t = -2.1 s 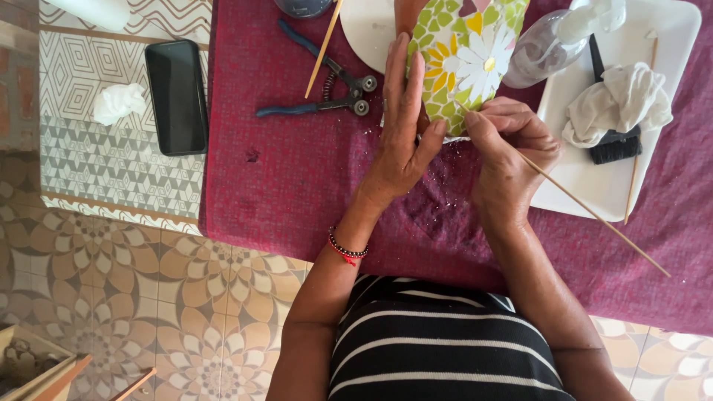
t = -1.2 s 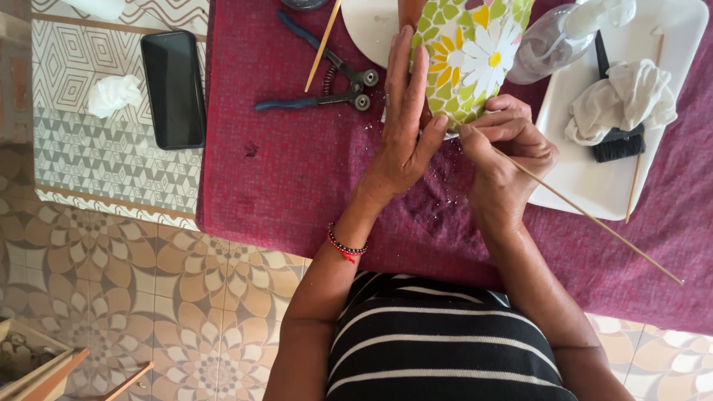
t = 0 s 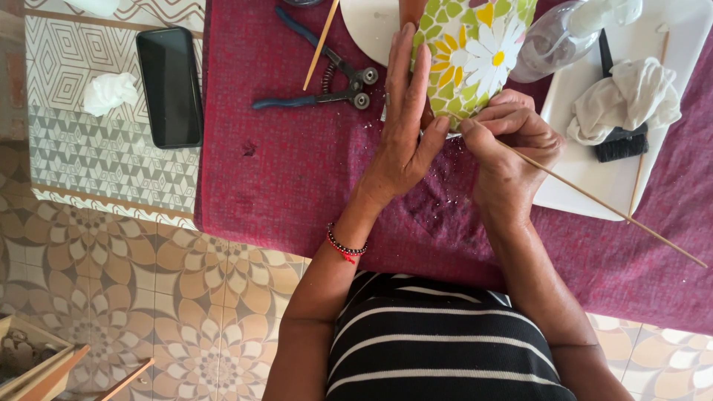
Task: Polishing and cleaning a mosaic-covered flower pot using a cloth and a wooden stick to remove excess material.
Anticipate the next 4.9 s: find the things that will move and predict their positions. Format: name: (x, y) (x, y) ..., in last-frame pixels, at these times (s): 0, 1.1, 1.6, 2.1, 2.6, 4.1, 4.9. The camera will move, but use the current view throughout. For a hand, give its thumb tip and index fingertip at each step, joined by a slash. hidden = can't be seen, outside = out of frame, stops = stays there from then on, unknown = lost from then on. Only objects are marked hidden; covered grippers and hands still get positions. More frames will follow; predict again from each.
long thin wooden stick: (596, 200) (566, 221) (481, 217) (486, 208) (481, 197) (475, 207) (477, 217)
left hand: (443, 114)/(424, 49) (443, 114)/(421, 48) (441, 114)/(421, 47) (443, 115)/(422, 49) (446, 117)/(425, 50) (447, 120)/(427, 49) (467, 128)/(385, 53)
right hand: (465, 123)/(481, 137) (491, 136)/(492, 135) (440, 170)/(472, 170) (449, 151)/(472, 165) (459, 146)/(473, 166) (449, 161)/(468, 165) (444, 168)/(462, 165)

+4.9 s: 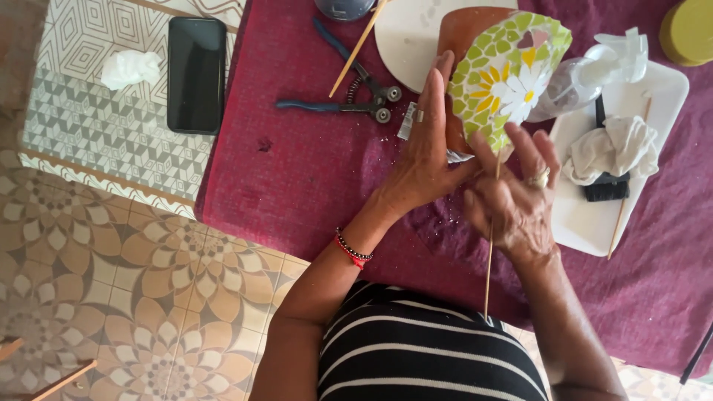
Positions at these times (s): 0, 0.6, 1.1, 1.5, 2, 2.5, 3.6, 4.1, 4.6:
mosaic-covered terracotta flower pot: (501, 80) (502, 79) (492, 69) (490, 66) (489, 65) (491, 64) (486, 66) stops
long thin wooden stick: (491, 234) (609, 245) (604, 168) (613, 187) (606, 187) (571, 208) (596, 193) (607, 155) (604, 112)
left hand: (493, 150)/(437, 73) (504, 155)/(450, 76) (496, 145)/(448, 73) (492, 139)/(451, 72) (491, 138)/(453, 72) (487, 135)/(452, 71) (487, 138)/(451, 74) (496, 146)/(456, 75) (493, 147)/(455, 76)
right hand: (466, 185)/(481, 184) (550, 130)/(538, 108) (501, 102)/(519, 118) (502, 102)/(517, 115) (492, 97)/(502, 112) (484, 98)/(495, 120) (482, 101)/(489, 113) (494, 104)/(504, 111) (484, 98)/(496, 97)

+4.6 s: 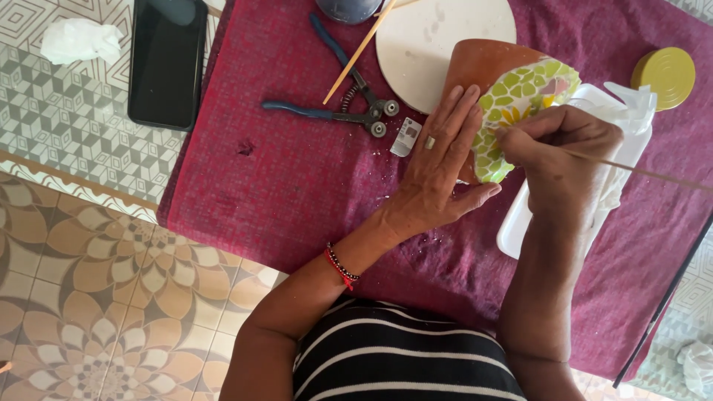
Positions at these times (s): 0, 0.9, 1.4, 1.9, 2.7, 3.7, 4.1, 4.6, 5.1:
mosaic-covered terracotta flower pot: (509, 106) (509, 104) (512, 104) (512, 105) (513, 109) (530, 118) (533, 118) (533, 118) (522, 119)
long thin wooden stick: (618, 166) (610, 208) (609, 206) (582, 227) (610, 239) (609, 276) (607, 275) (604, 276) (615, 281)
left hand: (505, 183)/(479, 110) (503, 180)/(477, 108) (506, 181)/(481, 109) (500, 174)/(468, 107) (503, 182)/(478, 112) (541, 140)/(545, 112) (535, 136)/(531, 115) (541, 149)/(534, 125) (513, 164)/(528, 128)
right hand: (499, 131)/(514, 133) (499, 134)/(508, 141) (499, 134)/(510, 141) (492, 139)/(500, 158) (524, 153)/(540, 172) (546, 165)/(553, 164) (541, 167)/(551, 164) (542, 168)/(549, 163) (555, 166)/(558, 163)

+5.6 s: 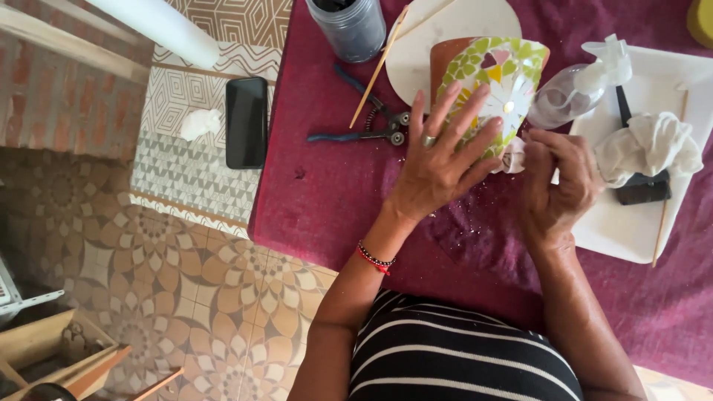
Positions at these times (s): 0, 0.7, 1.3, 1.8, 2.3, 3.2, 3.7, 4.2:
long thin wooden stick: (600, 158) (652, 81) (583, 112) stops
large crumpled white cloth: (646, 148) (646, 148) outside (642, 169) (599, 155) stops
small stained white rag: (511, 157) (511, 157) (511, 157) (511, 157) (500, 161) (530, 114) (485, 123) (467, 84)
left hand: (503, 157)/(497, 118) (597, 184)/(636, 183) (659, 207)/(689, 186) (575, 217)/(578, 188) (465, 193)/(467, 187) (513, 168)/(456, 107) (495, 162)/(415, 107) (494, 167)/(412, 116)
right hand: (538, 140)/(526, 140) (595, 184)/(623, 158) outside (712, 149)/(704, 139) (499, 168)/(502, 154) (561, 134)/(589, 119) (507, 128)/(502, 110) (500, 90)/(479, 73)

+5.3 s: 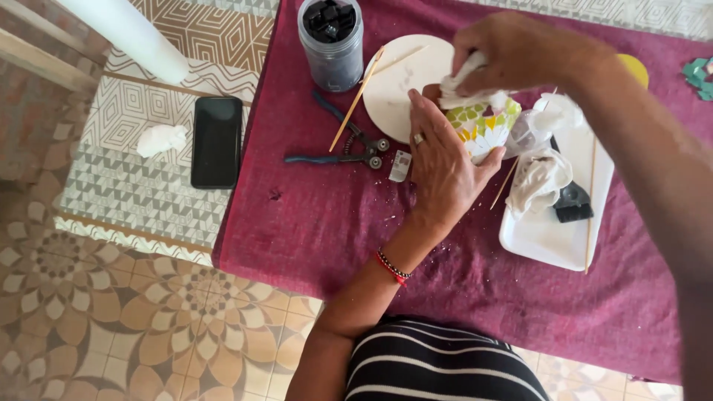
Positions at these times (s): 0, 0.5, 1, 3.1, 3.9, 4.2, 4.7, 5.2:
small stained white rag: (468, 85) (487, 79) (495, 78) (449, 192) (437, 151) (434, 162) (431, 168) (430, 157)
left hand: (505, 146)/(425, 99) (506, 146)/(444, 94) (505, 142)/(441, 92) (484, 70)/(447, 92) (494, 66)/(447, 90) (495, 68)/(451, 86) (486, 67)/(453, 83) (487, 64)/(456, 82)
right hand: (465, 89)/(462, 79) (474, 93)/(477, 86) (485, 86)/(475, 99) (468, 174)/(444, 177) (427, 171)/(421, 158) (441, 181)/(429, 165) (438, 174)/(432, 164) (441, 171)/(428, 159)

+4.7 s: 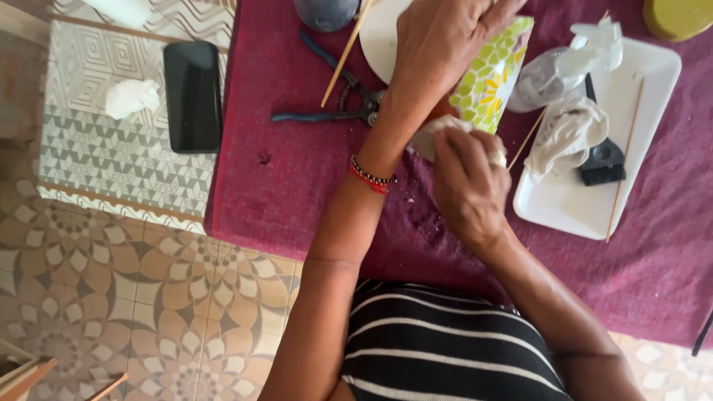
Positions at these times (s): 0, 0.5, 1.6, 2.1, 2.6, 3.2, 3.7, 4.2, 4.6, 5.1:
mosaic-covered terracotta flower pot: (483, 76) (483, 68) (472, 89) (456, 89) (454, 106) (461, 103) (465, 102) (462, 104) (463, 103) (442, 98)
small stained white rag: (437, 134) (437, 120) (482, 142) (499, 119) (524, 107) (519, 104) (518, 114) (510, 124) (502, 124) (515, 102)
left hand: outside/(470, 18) outside/(474, 17) outside/(410, 39) outside/(403, 45) (436, 23)/(404, 47) (444, 15)/(411, 49) (448, 14)/(417, 46) (447, 14)/(417, 48) (448, 16)/(414, 46) (427, 22)/(397, 49)
right hand: (446, 139)/(438, 128) (450, 136)/(434, 122) (481, 150)/(488, 134) (499, 132)/(517, 106) (516, 100)/(520, 86) (516, 102)/(524, 102) (523, 105)/(525, 101) (522, 110)/(521, 106) (512, 120)/(511, 114) (517, 121)/(533, 94)

